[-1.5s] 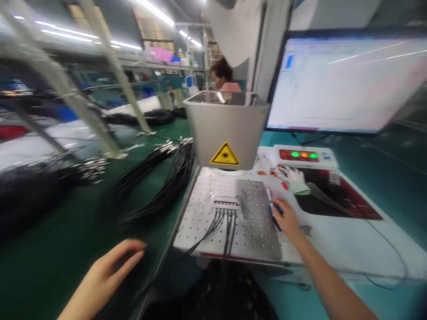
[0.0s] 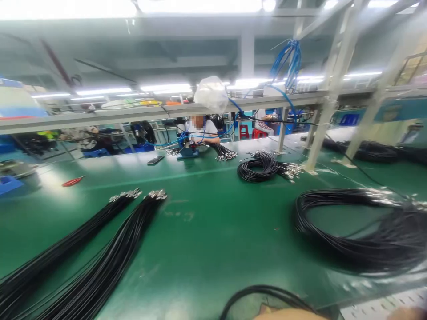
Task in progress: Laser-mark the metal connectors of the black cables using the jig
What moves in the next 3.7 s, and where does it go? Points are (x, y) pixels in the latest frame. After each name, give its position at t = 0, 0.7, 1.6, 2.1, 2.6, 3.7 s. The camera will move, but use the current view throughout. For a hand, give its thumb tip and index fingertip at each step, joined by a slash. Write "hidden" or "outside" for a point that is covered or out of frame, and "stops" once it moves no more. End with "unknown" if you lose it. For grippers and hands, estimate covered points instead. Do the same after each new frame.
bunch of black cables with metal connectors: (264, 290) outside outside outside outside outside

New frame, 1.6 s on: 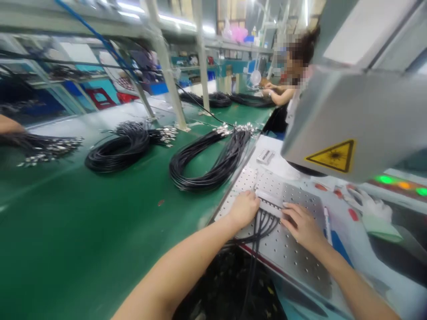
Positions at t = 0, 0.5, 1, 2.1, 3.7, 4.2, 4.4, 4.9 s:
bunch of black cables with metal connectors: (259, 233) (237, 237) (237, 237) (260, 233) stops
left hand: (255, 206)/(255, 208) (225, 207)/(225, 200) (216, 211)/(218, 207) (253, 206)/(248, 202) unknown

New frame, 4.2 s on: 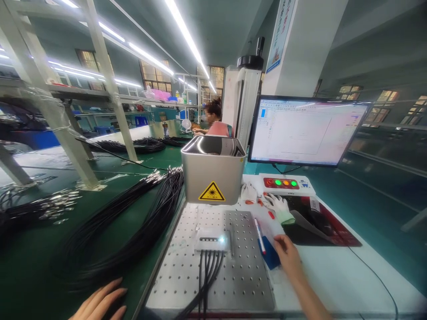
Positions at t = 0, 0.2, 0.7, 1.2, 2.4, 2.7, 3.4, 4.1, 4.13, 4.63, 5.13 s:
metal jig with slotted lid: (211, 241) (211, 241) (211, 241) (211, 241) outside outside outside outside outside stops
right hand: (275, 240)/(275, 239) (275, 241)/(275, 240) (270, 239)/(270, 235) (227, 249)/(225, 231) outside outside outside outside outside outside outside

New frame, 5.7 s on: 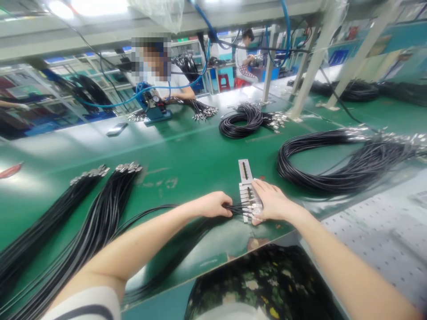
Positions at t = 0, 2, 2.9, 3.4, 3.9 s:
bunch of black cables with metal connectors: hidden (295, 166) (324, 140) (267, 181) (275, 193)
left hand: (232, 215)/(228, 215) (133, 146)/(134, 141) (303, 194)/(302, 168) (265, 134)/(282, 142) (305, 170)/(297, 175)
right hand: (255, 223)/(251, 182) (283, 169)/(288, 162) (323, 132)/(335, 135) (288, 205)/(281, 207) (334, 244)/(326, 210)

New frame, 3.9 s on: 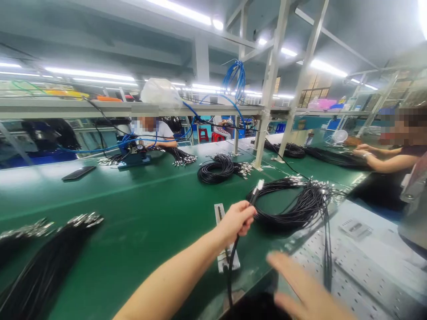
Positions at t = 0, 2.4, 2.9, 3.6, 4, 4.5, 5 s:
bunch of black cables with metal connectors: (240, 229) (174, 260) (182, 267) (188, 266) (189, 268) (183, 269) (188, 271)
left hand: (257, 208)/(254, 213) (207, 207)/(207, 208) (206, 238)/(206, 238) (207, 235)/(208, 238) (208, 238)/(215, 237) (208, 241)/(208, 241) (208, 239)/(207, 244)
right hand: (281, 266)/(275, 239) (188, 284)/(187, 289) (231, 233)/(226, 232) (235, 236)/(223, 233) (234, 236)/(224, 234) (237, 231)/(227, 229) (235, 231)/(227, 233)

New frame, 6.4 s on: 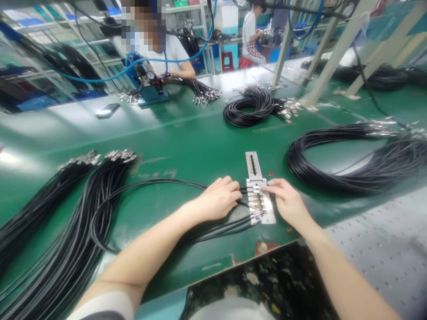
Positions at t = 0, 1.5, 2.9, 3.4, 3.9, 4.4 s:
bunch of black cables with metal connectors: (217, 217) (224, 214) (216, 209) (219, 208) (220, 206) (223, 205)
left hand: (238, 202)/(240, 200) (242, 201)/(253, 196) (236, 226)/(232, 226) (239, 224)/(236, 225) (240, 200)/(239, 205) (243, 208)/(253, 201)
right hand: (279, 194)/(262, 191) (276, 199)/(262, 198) (286, 196)/(272, 191) (285, 196)/(272, 193) (284, 197)/(269, 194) (273, 204)/(263, 204)

